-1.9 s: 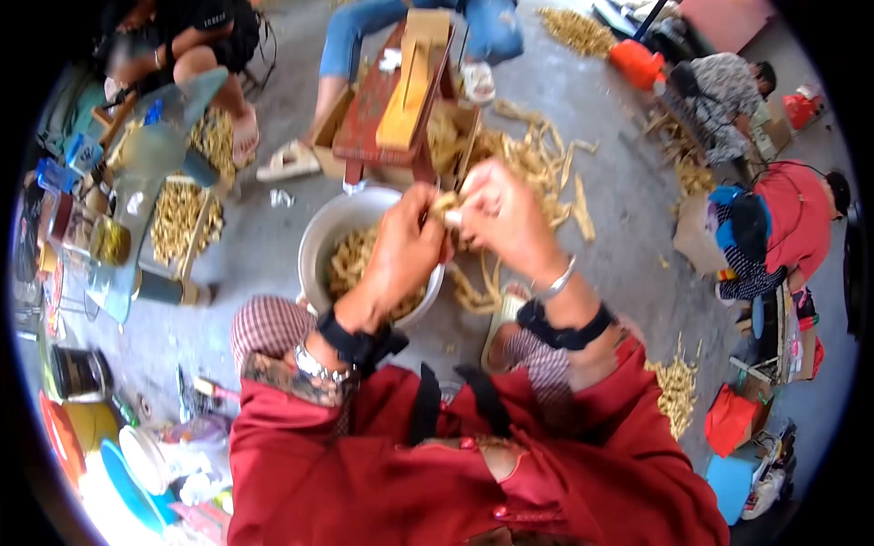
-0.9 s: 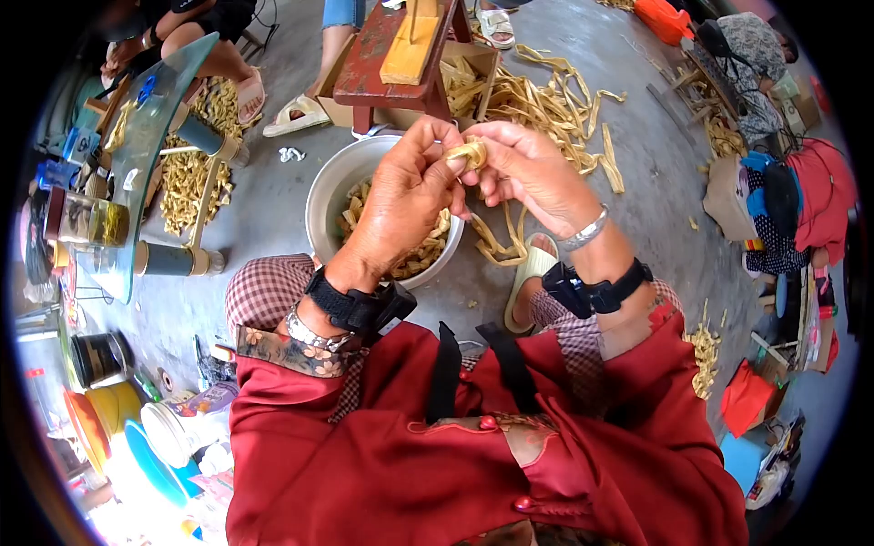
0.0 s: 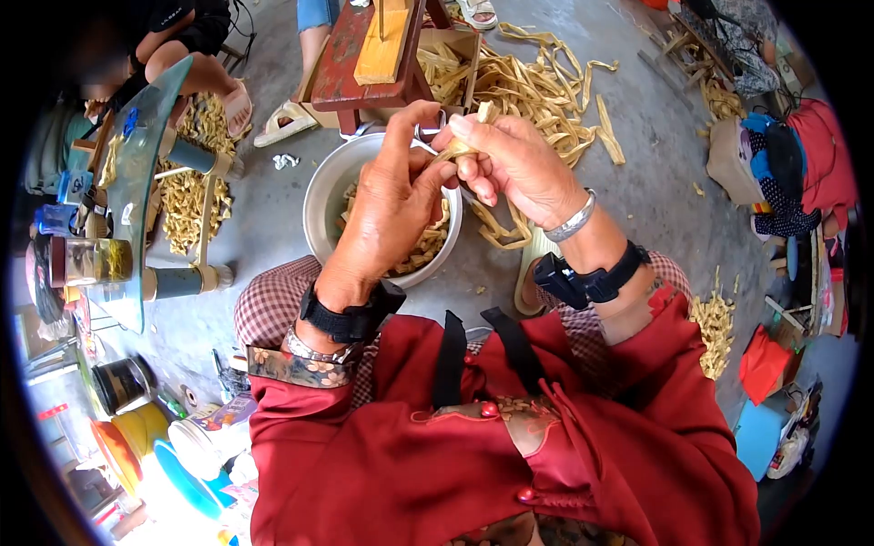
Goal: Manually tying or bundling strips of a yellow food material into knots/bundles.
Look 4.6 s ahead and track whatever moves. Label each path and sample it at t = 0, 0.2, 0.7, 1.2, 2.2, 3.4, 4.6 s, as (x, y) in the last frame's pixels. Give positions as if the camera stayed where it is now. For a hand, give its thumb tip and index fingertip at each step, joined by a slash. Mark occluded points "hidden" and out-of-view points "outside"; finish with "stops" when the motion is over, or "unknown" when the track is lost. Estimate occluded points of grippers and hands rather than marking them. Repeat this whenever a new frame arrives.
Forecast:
short yellow tofu-skin strip: (462, 143) (449, 143) (423, 145) (383, 118) (410, 42) hidden hidden
long yellow tofu-skin strip: (503, 232) (503, 232) (503, 232) (503, 232) (503, 232) (489, 227) (516, 63)
left hand: (449, 164)/(440, 115) (422, 142)/(430, 114) (402, 144)/(402, 121) (342, 110)/(345, 120) (341, 37)/(339, 45) (447, 228)/(447, 203) (456, 169)/(479, 207)
right hand: (467, 114)/(440, 147) (451, 128)/(435, 147) (444, 119)/(443, 126) (421, 100)/(417, 108) (421, 30)/(425, 39) (501, 236)/(506, 235) (518, 97)/(490, 115)

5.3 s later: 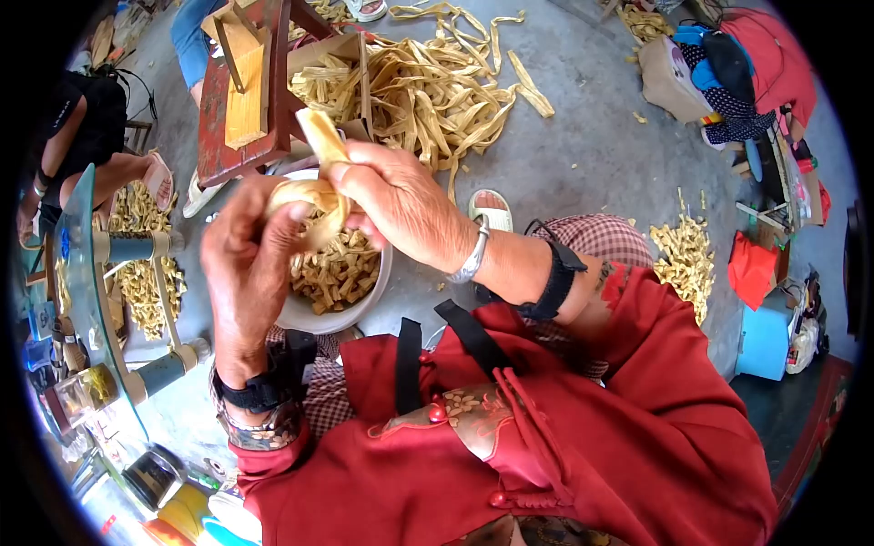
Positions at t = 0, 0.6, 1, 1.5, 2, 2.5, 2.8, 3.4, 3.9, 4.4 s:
long yellow tofu-skin strip: (317, 198) (299, 226) (321, 253) (331, 218) (284, 257) (309, 242) (281, 220) (275, 71) (331, 266) (266, 236)
left hand: (305, 208)/(301, 195) (277, 240)/(276, 176) (270, 216)/(298, 187) (224, 224)/(301, 216) (219, 228)/(279, 231) (271, 226)/(287, 229) (200, 216)/(214, 219) (203, 88)/(211, 102) (309, 229)/(341, 254) (245, 230)/(238, 216)
right hand: (340, 170)/(326, 192) (297, 210)/(294, 232) (292, 226)/(301, 199) (358, 195)/(381, 193) (305, 261)/(314, 269) (320, 259)/(338, 259) (312, 228)/(338, 233) (285, 61)/(315, 66) (298, 427)/(290, 400) (269, 205)/(281, 221)

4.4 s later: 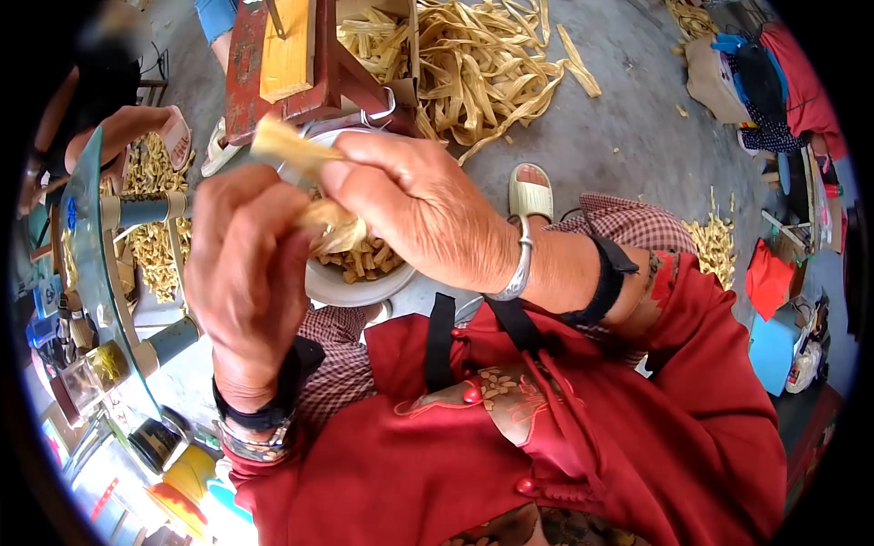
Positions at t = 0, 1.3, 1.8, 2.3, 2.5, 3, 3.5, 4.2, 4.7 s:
long yellow tofu-skin strip: (322, 212) (352, 191) (342, 207) (269, 88) outside (295, 171) (427, 217) (320, 240) (365, 223)
left hand: (301, 206)/(296, 189) (234, 175)/(331, 169) (320, 182)/(325, 184) (204, 87)/(214, 98) outside/(205, 15) (271, 177)/(256, 184) (389, 239)/(394, 243) (293, 239)/(287, 201) (339, 185)/(365, 156)
right hand: (338, 177)/(345, 194) (419, 154)/(435, 158) (360, 216)/(365, 212) (321, 67)/(365, 83) outside (330, 190)/(340, 184) (356, 454)/(357, 425) (335, 227)/(339, 205) (355, 165)/(357, 141)

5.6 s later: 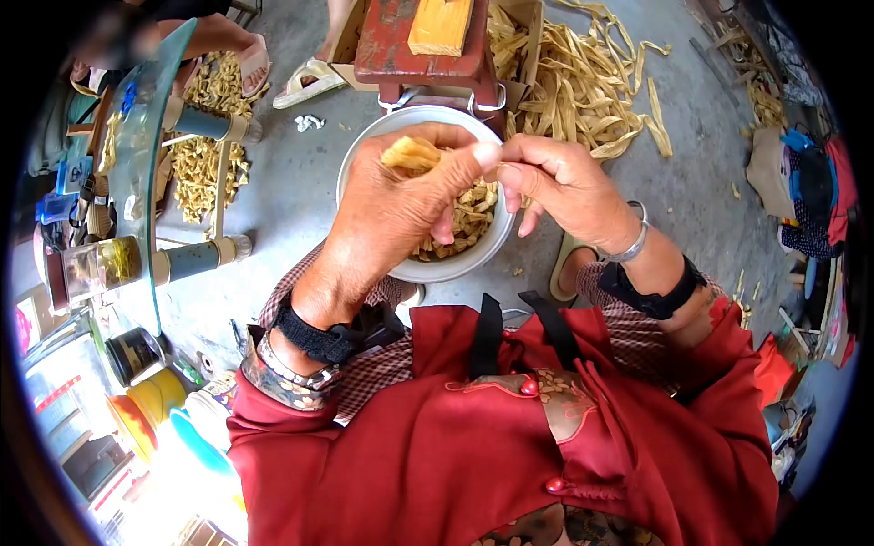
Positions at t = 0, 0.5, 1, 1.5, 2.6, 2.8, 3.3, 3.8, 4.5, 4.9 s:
long yellow tofu-skin strip: (426, 158) (458, 76) outside (549, 240) (512, 186) (505, 188) (524, 174) (438, 162) outside (491, 32)
left hand: (490, 150)/(482, 150) (389, 41)/(396, 49) outside (528, 203)/(520, 249) (506, 195)/(530, 120) (535, 189)/(539, 119) (448, 117)/(529, 161) (500, 158)/(496, 160) outside (384, 14)/(369, 42)
right hand: (501, 171)/(488, 178) (526, 97)/(541, 124) outside/(518, 4) (425, 414)/(435, 384) (550, 153)/(519, 173) (533, 153)/(512, 175) (594, 134)/(564, 149) (500, 198)/(489, 210) outside (511, 43)/(526, 57)

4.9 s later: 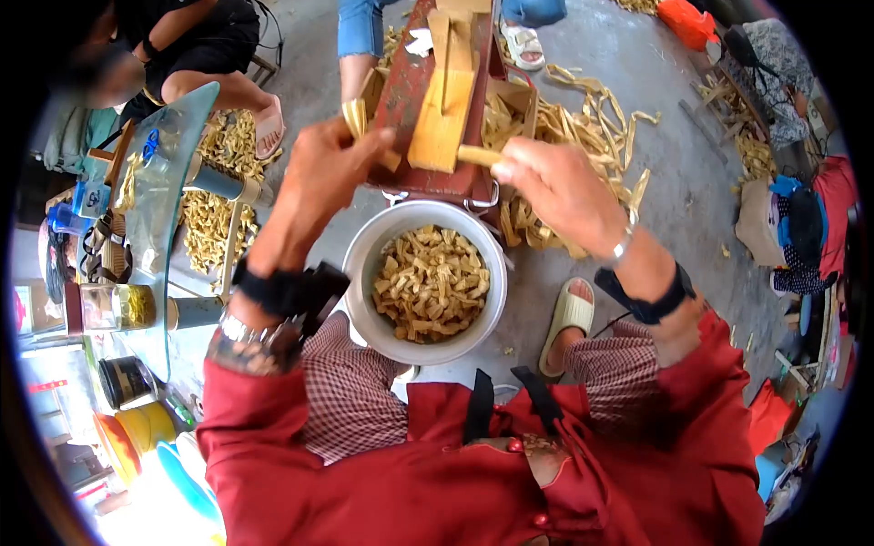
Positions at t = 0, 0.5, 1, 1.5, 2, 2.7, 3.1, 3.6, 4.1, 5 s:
long yellow tofu-skin strip: (481, 156) (519, 310) (474, 320) (495, 334) (497, 325) (460, 278) (447, 240) (468, 110) (515, 341) (490, 321)
left hand: (388, 132)/(375, 156) (505, 328)/(504, 329) (466, 300)/(466, 290) (499, 342)/(510, 275) (475, 288)/(518, 288) (440, 262)/(453, 262) (378, 209)/(395, 214) (406, 94)/(400, 111) (496, 307)/(499, 328) (484, 302)/(478, 269)
right hand: (497, 169)/(511, 177) (421, 469)/(426, 457) (483, 296)/(481, 311) (518, 302)/(484, 308) (529, 282)/(504, 255) (491, 290)/(485, 286) (499, 252)/(514, 267) (492, 99)/(512, 112) (414, 461)/(428, 440) (498, 333)/(488, 295)

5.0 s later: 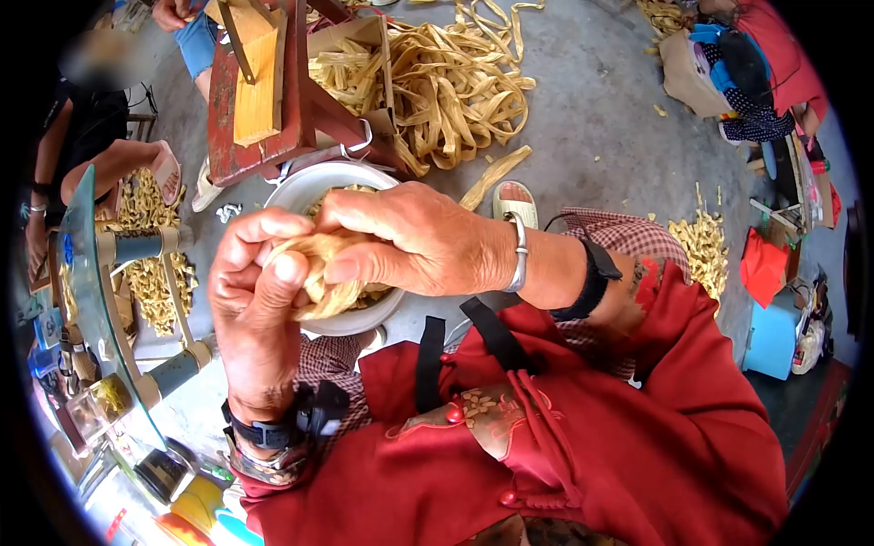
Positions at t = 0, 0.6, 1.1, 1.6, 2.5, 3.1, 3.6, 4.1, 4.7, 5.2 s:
long yellow tofu-skin strip: (325, 269) (350, 270) (382, 249) (359, 251) (218, 32) (317, 111) (391, 268) (368, 205) (342, 249) (373, 271)
left hand: (291, 252)/(290, 218) (310, 244)/(356, 210) (264, 258)/(337, 264) (334, 244)/(331, 236) (169, 55)/(179, 58) (182, 147)/(192, 157) (379, 219)/(405, 227) (334, 222)/(343, 197) (327, 254)/(317, 195) (343, 223)/(374, 193)
right hand: (332, 279)/(329, 239) (347, 231)/(346, 160) (415, 219)/(420, 210) (383, 264)/(386, 257) (261, 5)/(301, 7) (332, 131)/(357, 137) (357, 452)/(357, 423) (368, 179)/(365, 202) (366, 243)/(364, 224) (373, 231)/(379, 186)

